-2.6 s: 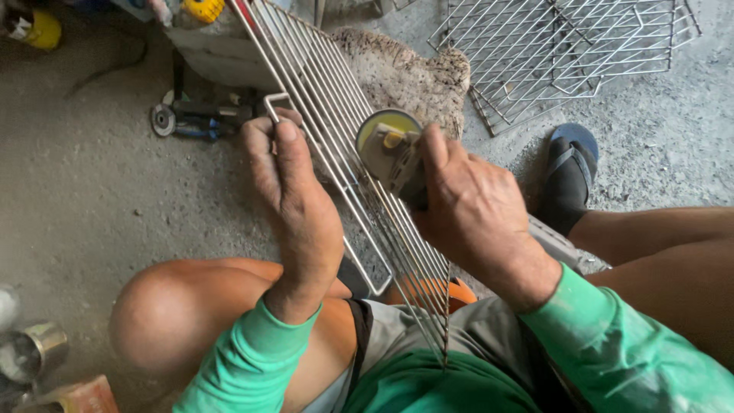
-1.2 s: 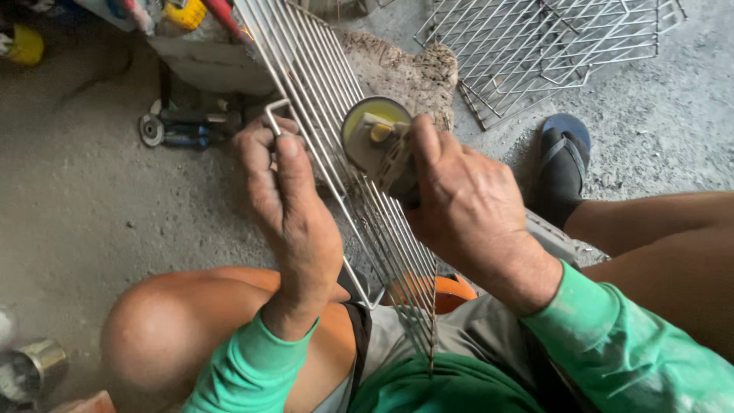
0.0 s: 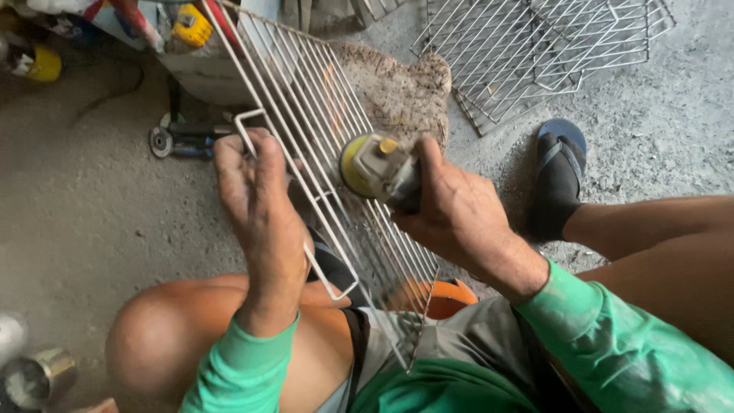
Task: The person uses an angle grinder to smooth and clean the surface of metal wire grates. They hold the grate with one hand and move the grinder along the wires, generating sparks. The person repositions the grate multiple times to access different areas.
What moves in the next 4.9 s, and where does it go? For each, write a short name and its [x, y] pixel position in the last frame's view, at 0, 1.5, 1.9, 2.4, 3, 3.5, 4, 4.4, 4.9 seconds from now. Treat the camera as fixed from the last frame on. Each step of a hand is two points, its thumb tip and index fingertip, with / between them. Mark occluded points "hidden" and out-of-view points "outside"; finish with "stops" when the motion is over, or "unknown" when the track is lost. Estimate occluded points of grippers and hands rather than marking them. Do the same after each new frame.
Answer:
steel wire grate with handle: [338, 184] [330, 178] [315, 180] [321, 176] stops
angle grinder with yellow disc: [411, 187] [387, 167] [415, 198] [410, 185] [405, 187] [392, 164] [418, 177] [410, 179] [404, 173]
left hand: [264, 143]/[271, 150] [264, 151]/[252, 132] [240, 147]/[233, 131] [243, 147]/[250, 127] [238, 151]/[247, 124] [245, 152]/[254, 122] [231, 147]/[250, 123] [242, 145]/[251, 122] [241, 147]/[250, 120]
right hand: [398, 209]/[419, 154] [384, 181]/[395, 122] [393, 224]/[412, 171] [396, 206]/[416, 154] [402, 200]/[415, 164] [388, 172]/[399, 126] [400, 204]/[422, 149] [402, 197]/[420, 154] [398, 182]/[411, 145]

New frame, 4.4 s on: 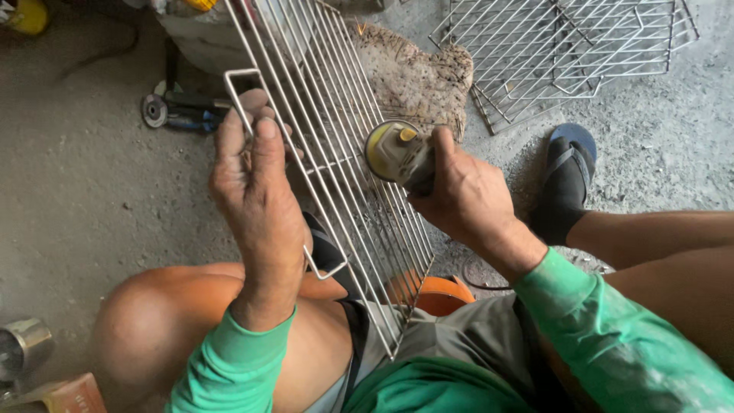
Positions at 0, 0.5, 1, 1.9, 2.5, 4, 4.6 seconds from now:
angle grinder with yellow disc: [424, 173] [420, 166] [417, 158] [426, 176] [416, 159] [438, 180] [425, 167]
left hand: [262, 123]/[271, 100] [262, 126]/[270, 97] [267, 124]/[272, 101] [246, 131]/[259, 102] [253, 134]/[263, 103] [234, 134]/[251, 110] [245, 136]/[262, 110]
right hand: [415, 191]/[437, 148] [413, 175]/[430, 138] [412, 168]/[431, 119] [414, 195]/[440, 146] [408, 175]/[428, 135] [419, 203]/[447, 157] [412, 178]/[434, 143]

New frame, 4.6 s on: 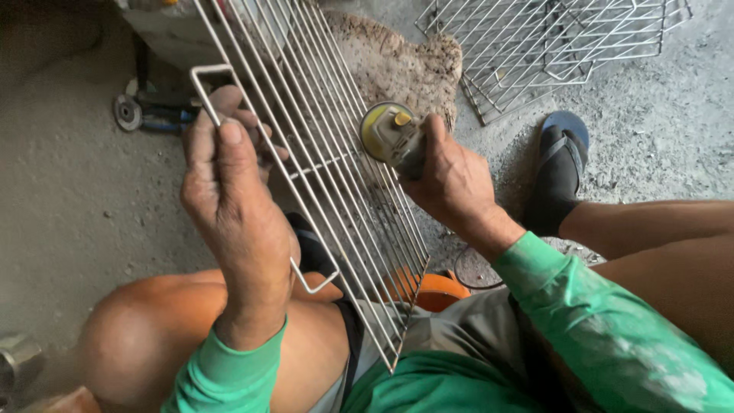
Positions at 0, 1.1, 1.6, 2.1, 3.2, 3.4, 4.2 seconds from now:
steel wire grate with handle: [335, 159] [333, 161] [332, 159] [328, 157] [320, 153] stops
angle grinder with yellow disc: [416, 157] [428, 167] [421, 181] [420, 182] [439, 137] [433, 136] [441, 162]
left hand: [226, 126]/[243, 97] [235, 128]/[240, 102] [231, 129]/[236, 99] [218, 127]/[219, 99] [200, 144]/[191, 109] [205, 148]/[190, 113] [185, 136]/[190, 114]
right hand: [403, 168]/[426, 132] [418, 187]/[441, 143] [419, 193]/[428, 155] [415, 189]/[428, 152] [433, 142]/[446, 107] [430, 145]/[433, 97] [417, 176]/[445, 131]

